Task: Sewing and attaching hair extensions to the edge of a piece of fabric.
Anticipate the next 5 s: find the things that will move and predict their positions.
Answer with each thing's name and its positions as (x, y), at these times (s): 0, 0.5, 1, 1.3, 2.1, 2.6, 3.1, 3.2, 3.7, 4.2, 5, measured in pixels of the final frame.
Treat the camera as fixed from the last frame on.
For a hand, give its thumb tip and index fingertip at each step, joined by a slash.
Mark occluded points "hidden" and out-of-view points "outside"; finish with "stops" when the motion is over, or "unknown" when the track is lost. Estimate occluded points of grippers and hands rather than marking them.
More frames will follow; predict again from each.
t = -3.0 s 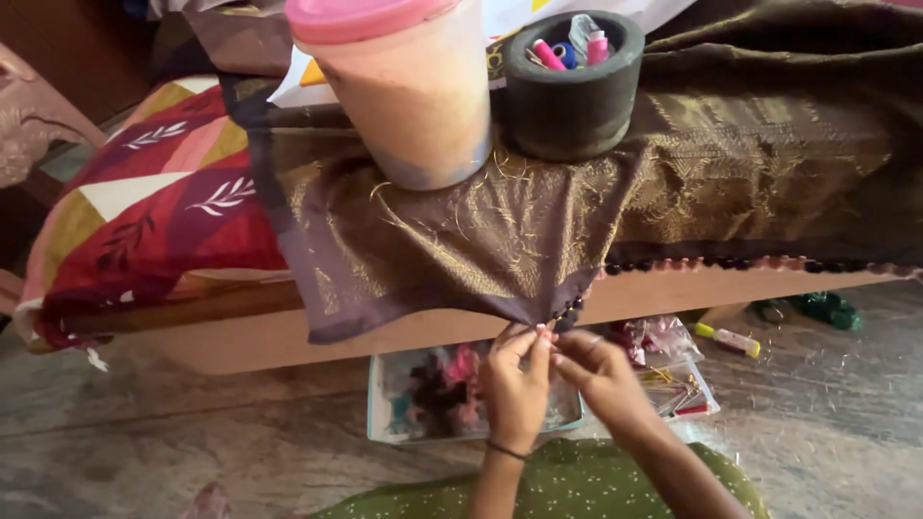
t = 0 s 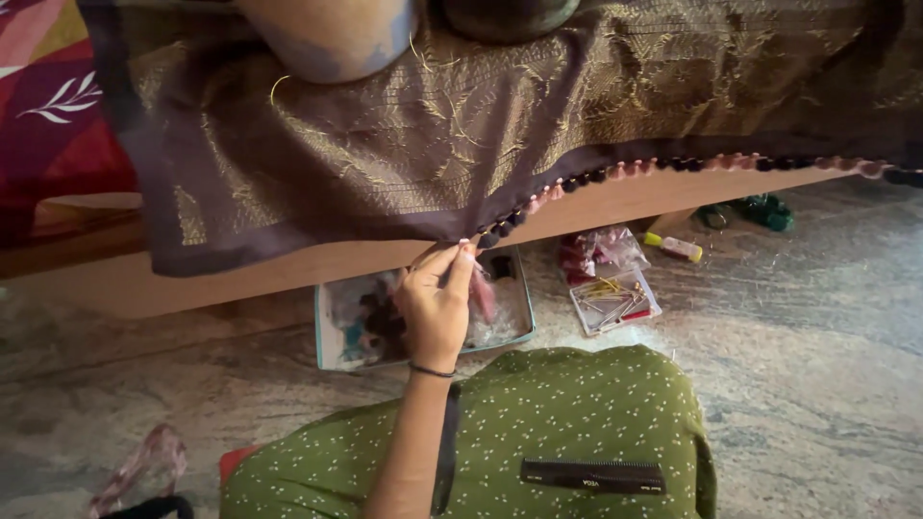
brown and gold saree fabric: (498, 115) (484, 114) (496, 112) (491, 111) (511, 121) (491, 127) (495, 140) (493, 130) (493, 139) stops
short pink thread bundle: (483, 293) (475, 282) (477, 286) (474, 284) (485, 288) (470, 306) (470, 308) (470, 308) (470, 310) hidden hidden
left hand: (466, 245)/(469, 248) (464, 243)/(468, 241) (465, 243)/(469, 244) (464, 243)/(465, 239) (473, 248)/(491, 261) (466, 260)/(486, 278) (451, 272)/(447, 265) (452, 270)/(447, 265) (459, 273)/(473, 272) (448, 275)/(440, 271) (458, 272)/(468, 265)

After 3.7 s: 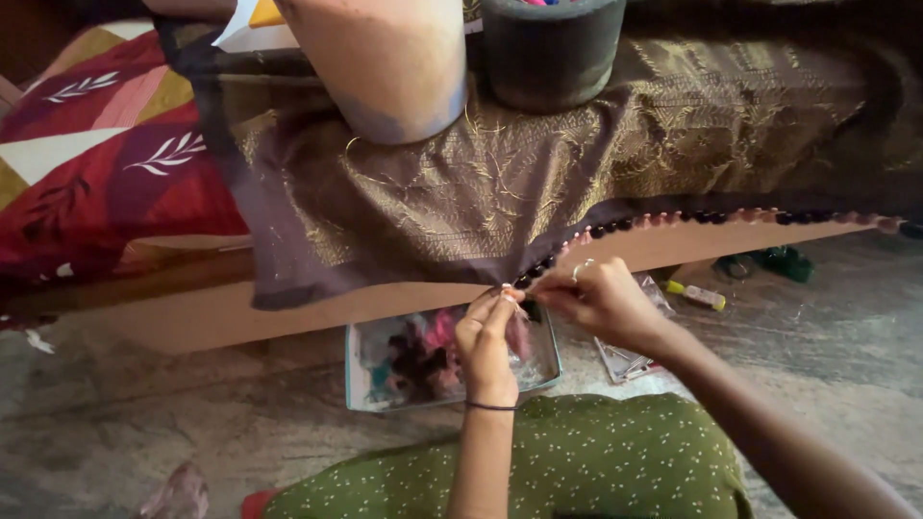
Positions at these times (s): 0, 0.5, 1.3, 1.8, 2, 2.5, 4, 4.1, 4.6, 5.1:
left hand: (509, 300)/(521, 299) (502, 301)/(493, 298) (509, 298)/(518, 293) (507, 292)/(516, 287) (508, 293)/(515, 289) (507, 293)/(510, 287) (504, 296)/(510, 291) (504, 295)/(513, 291) (494, 297)/(504, 289) (498, 299)/(509, 297)
right hand: (544, 298)/(535, 289) (468, 283)/(475, 277) (519, 304)/(511, 293) (576, 319)/(568, 315) (534, 290)/(523, 276) (631, 242)/(626, 244) unknown

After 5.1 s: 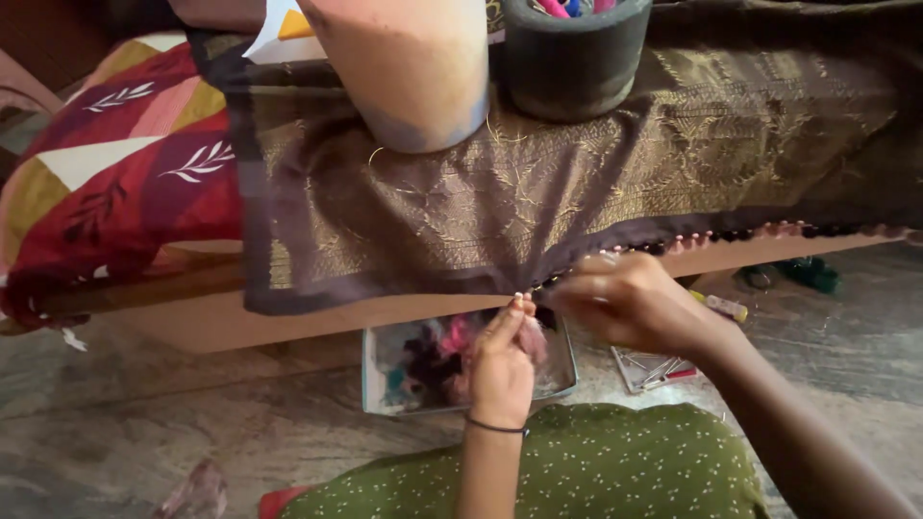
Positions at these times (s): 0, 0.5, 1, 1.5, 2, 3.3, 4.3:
right hand: (568, 320)/(551, 311) (593, 304)/(578, 293) (546, 311)/(544, 311) (487, 286)/(486, 281) (523, 302)/(518, 292) (524, 291)/(516, 293) (530, 304)/(525, 293)

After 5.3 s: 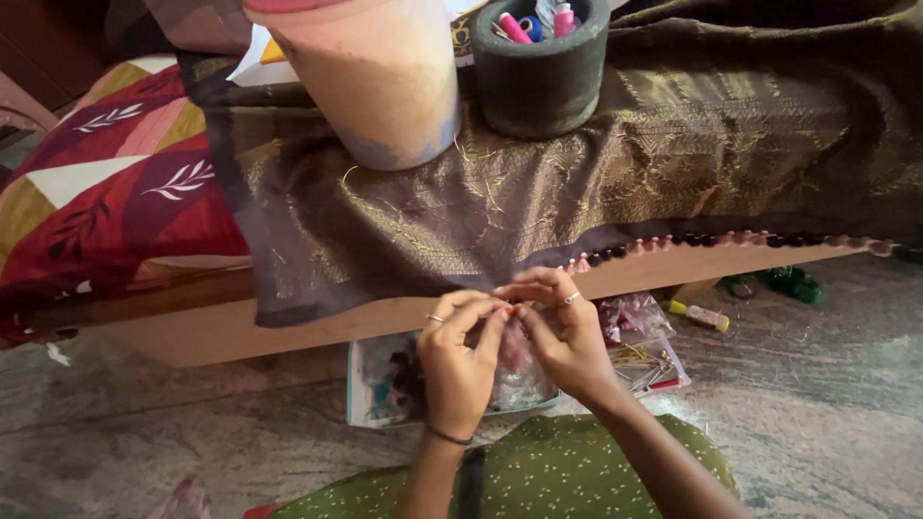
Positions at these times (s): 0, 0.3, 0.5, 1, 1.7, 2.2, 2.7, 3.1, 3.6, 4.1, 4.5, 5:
brown and gold saree fabric: (534, 202) (538, 204) (536, 202) (541, 202) (552, 201) (551, 189) (557, 200) (539, 189) (543, 192) (537, 188) (536, 198) (534, 196)
black-handled scissors: hidden hidden hidden hidden hidden hidden hidden (668, 504) (599, 380) (619, 384) (660, 330) (629, 303)
short pink thread bundle: (513, 346) (518, 353) (514, 351) (522, 344) (529, 334) (546, 329) (541, 327) (539, 328) (539, 328) (539, 328) (535, 330) (537, 350)
left hand: (507, 314)/(506, 306) (499, 306)/(493, 303) (496, 306)/(490, 302) (488, 303)/(486, 309) (527, 280)/(540, 296) (537, 317)/(516, 287) (510, 299)/(502, 310) (485, 294)/(491, 296) (487, 300)/(490, 303) (485, 293)/(481, 287) (516, 297)/(528, 313) (513, 315)/(530, 314)
right hand: (524, 304)/(519, 291) (517, 301)/(516, 293) (522, 306)/(522, 298) (535, 296)/(534, 298) (549, 273)/(546, 271) outside outside outside (644, 435)/(652, 450) (657, 431)/(664, 442) (696, 381)/(719, 371) (686, 354)/(687, 314)

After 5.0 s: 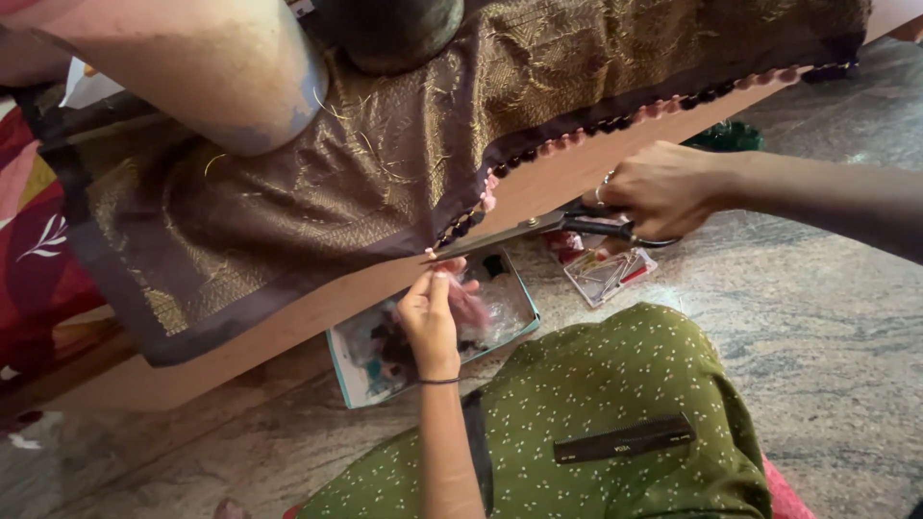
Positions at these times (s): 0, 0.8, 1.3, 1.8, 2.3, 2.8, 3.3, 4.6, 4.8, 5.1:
short pink thread bundle: (464, 300) (462, 296) (471, 321) (410, 319) hidden hidden hidden hidden hidden hidden
pink thread bundle with needle: hidden hidden hidden (558, 362) (583, 379) (583, 379) (583, 379) (427, 313) (421, 315) (416, 314)
left hand: (440, 273)/(458, 266) (446, 280)/(458, 277) (445, 301)/(462, 292) (414, 322)/(423, 319) (406, 272)/(396, 282) (446, 260)/(456, 262) (446, 251)/(462, 240) (398, 279)/(405, 293) (395, 277)/(403, 293) (394, 280)/(402, 286)
right hand: (605, 257)/(604, 217) (603, 276)/(633, 240) (643, 457)/(647, 444) (617, 387)/(631, 396) (619, 175)/(627, 158) (773, 36)/(762, 33) (664, 368)/(656, 371) (432, 285)/(430, 285) (428, 284)/(426, 286) (419, 288)/(415, 286)

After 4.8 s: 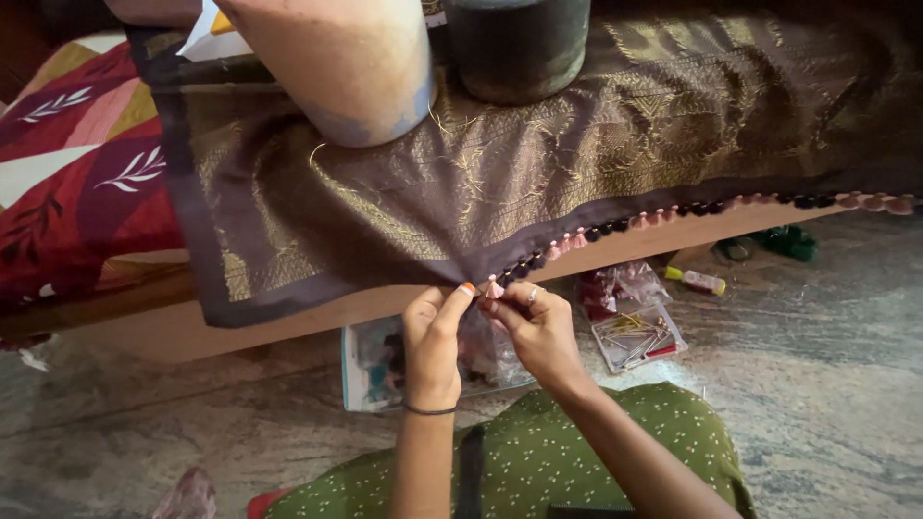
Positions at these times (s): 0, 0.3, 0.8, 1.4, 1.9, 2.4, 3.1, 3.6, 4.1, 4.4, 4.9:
brown and gold saree fabric: (519, 170) (516, 171) (517, 175) (515, 174) (521, 177) (535, 176) (526, 174) (524, 173) (525, 171) (538, 181) (537, 155)
pink thread bundle with needle: (486, 334) (483, 332) (478, 342) (485, 347) (513, 345) (486, 277) (532, 236) (507, 353) (487, 337) (513, 334) hidden
left hand: (463, 289)/(467, 306) (463, 291)/(469, 299) (441, 271)/(464, 309) (445, 278)/(456, 306) (481, 290)/(490, 283) (470, 298)/(498, 277) (487, 298)/(484, 278) (478, 302)/(468, 323) (473, 308)/(468, 291) (503, 300)/(520, 303) (490, 345)/(502, 348)
right hand: (491, 303)/(487, 304) (482, 305)/(478, 301) (473, 295)/(466, 289) (488, 290)/(476, 292) (481, 263)/(470, 255) (508, 122)/(495, 127) (602, 92)/(594, 101) (505, 331)/(503, 361) (493, 313)/(491, 325) (519, 343)/(505, 343) (536, 452)/(525, 431)

